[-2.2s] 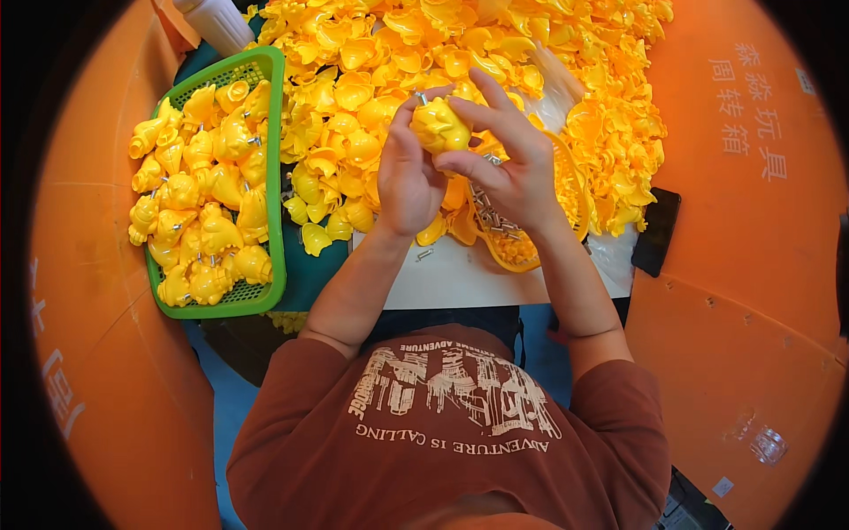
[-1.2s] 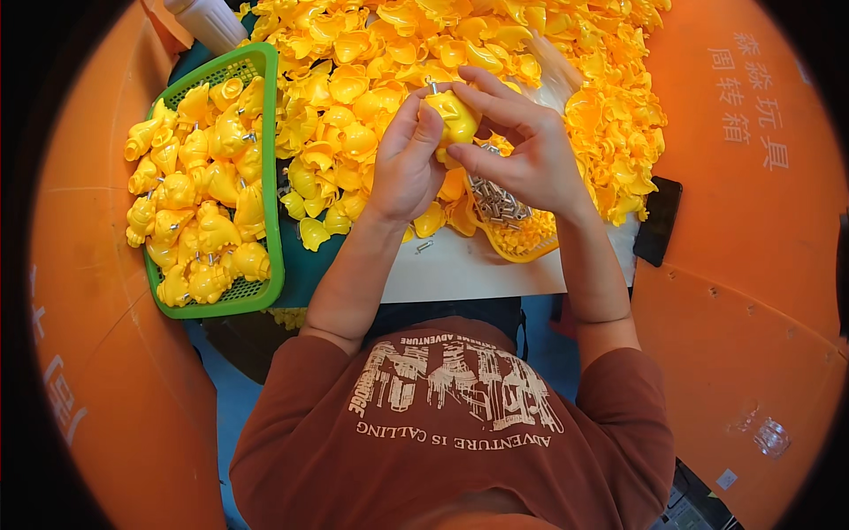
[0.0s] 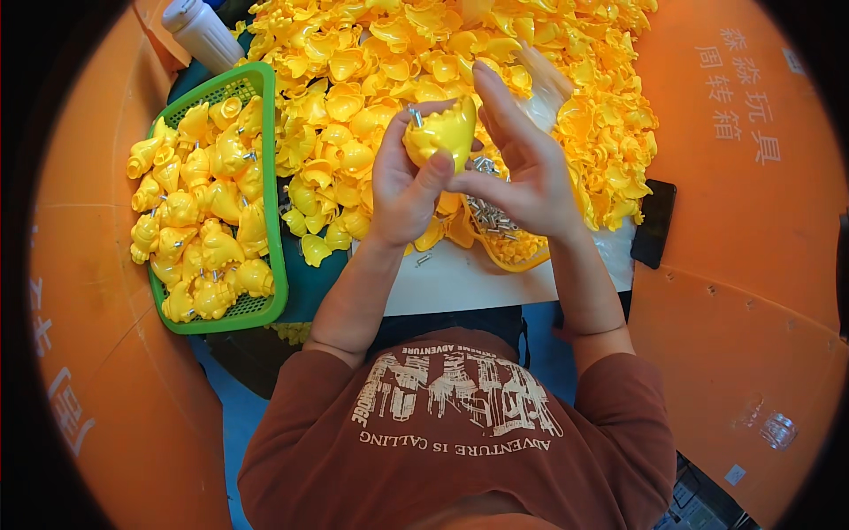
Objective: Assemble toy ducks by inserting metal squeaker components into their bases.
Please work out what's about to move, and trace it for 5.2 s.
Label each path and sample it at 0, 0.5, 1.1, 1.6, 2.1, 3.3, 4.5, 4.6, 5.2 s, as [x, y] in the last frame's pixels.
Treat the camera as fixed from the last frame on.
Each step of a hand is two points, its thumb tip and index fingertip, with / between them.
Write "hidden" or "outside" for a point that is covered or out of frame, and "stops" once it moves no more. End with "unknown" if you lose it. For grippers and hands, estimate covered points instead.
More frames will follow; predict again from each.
yellow toy duck with metal squeaker: [442, 135] [454, 146] [458, 136] [460, 136] [455, 136] [455, 140] [468, 146] stops
left hand: [443, 155]/[441, 106] [469, 177]/[458, 120] [471, 156]/[451, 114] [465, 147]/[443, 104] [441, 135]/[438, 105] [442, 129]/[442, 101] [453, 138]/[456, 103] [450, 133]/[455, 101] [434, 123]/[454, 105]
right hand: [466, 151]/[465, 87] [486, 124]/[470, 108] [483, 105]/[481, 107] [477, 91]/[461, 98] [474, 142]/[465, 100] [479, 145]/[462, 104] [484, 144]/[473, 113] [482, 143]/[472, 110] [464, 183]/[478, 116]

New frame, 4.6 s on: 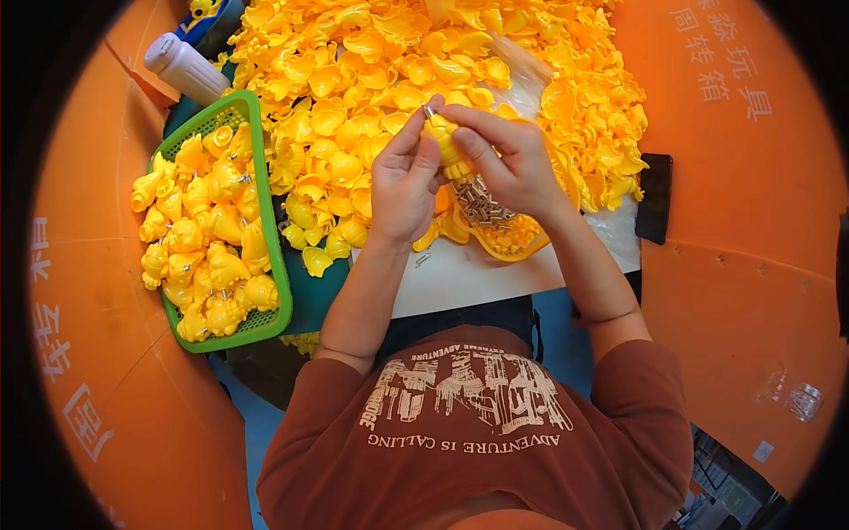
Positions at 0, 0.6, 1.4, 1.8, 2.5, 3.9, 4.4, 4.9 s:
left hand: [427, 133]/[431, 102] [410, 126]/[429, 106] [444, 141]/[435, 111] [445, 138]/[432, 105] [415, 141]/[418, 112] [233, 179]/[197, 155] [167, 153]/[152, 151] outside
right hand: [459, 138]/[445, 108] [447, 180]/[453, 113] [459, 131]/[446, 117] [462, 123]/[451, 115] [459, 187]/[457, 126] [496, 169]/[491, 133] [499, 171]/[494, 145] [511, 166]/[510, 157]

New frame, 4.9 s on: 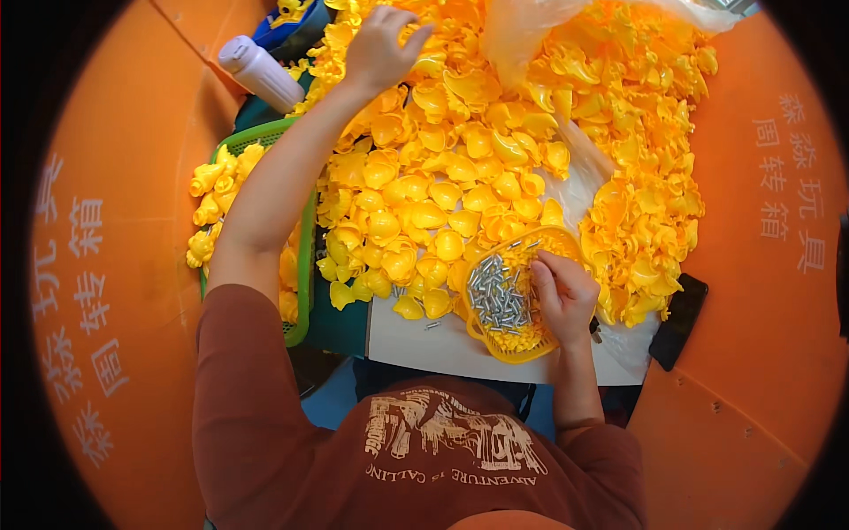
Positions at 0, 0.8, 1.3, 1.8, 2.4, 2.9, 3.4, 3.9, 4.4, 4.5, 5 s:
small yellow basket of metal squeakers: [523, 293] [517, 284] [512, 277] stops
handful of yellow plastic duck shells: hidden [421, 154] hidden hidden [468, 180] hidden hidden hidden hidden hidden hidden
left hand: [436, 38]/[414, 8] [419, 178]/[441, 157] [536, 156]/[533, 104] [575, 214]/[605, 213] [475, 124]/[501, 175] [422, 165]/[428, 159] [433, 211]/[437, 174] [470, 190]/[482, 151] [401, 165]/[410, 143] [419, 160]/[430, 137] [448, 131]/[446, 122]
right hand: [539, 266]/[542, 256] [509, 261]/[524, 246] [505, 254]/[522, 236] [483, 264]/[501, 240] [570, 177]/[545, 141] [605, 171]/[607, 152] [602, 192]/[599, 168] [529, 128]/[521, 112] [579, 176]/[580, 149] [582, 193]/[583, 169] [511, 132]/[519, 130]

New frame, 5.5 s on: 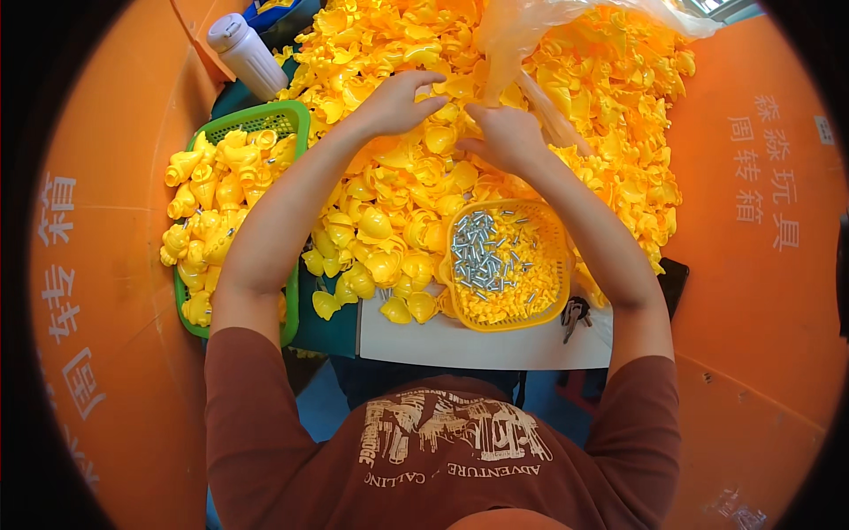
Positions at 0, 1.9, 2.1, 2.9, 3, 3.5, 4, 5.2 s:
left hand: [444, 100]/[441, 78] outside outside [435, 90]/[408, 29] [438, 81]/[412, 24] [419, 297]/[370, 234] [433, 194]/[421, 157] [428, 234]/[405, 199]
right hand: [469, 132]/[477, 118] outside outside [454, 117]/[470, 57] [461, 102]/[472, 49] [555, 233]/[575, 217] [564, 247]/[575, 233] [428, 215]/[420, 205]

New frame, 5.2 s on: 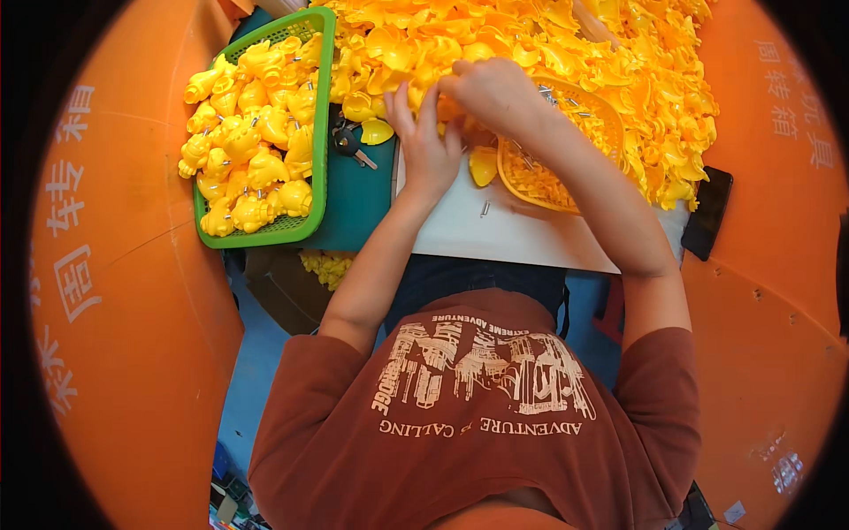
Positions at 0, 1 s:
left hand: [466, 122]/[440, 85] [436, 174]/[425, 149]
right hand: [465, 102]/[456, 93] [469, 222]/[491, 179]

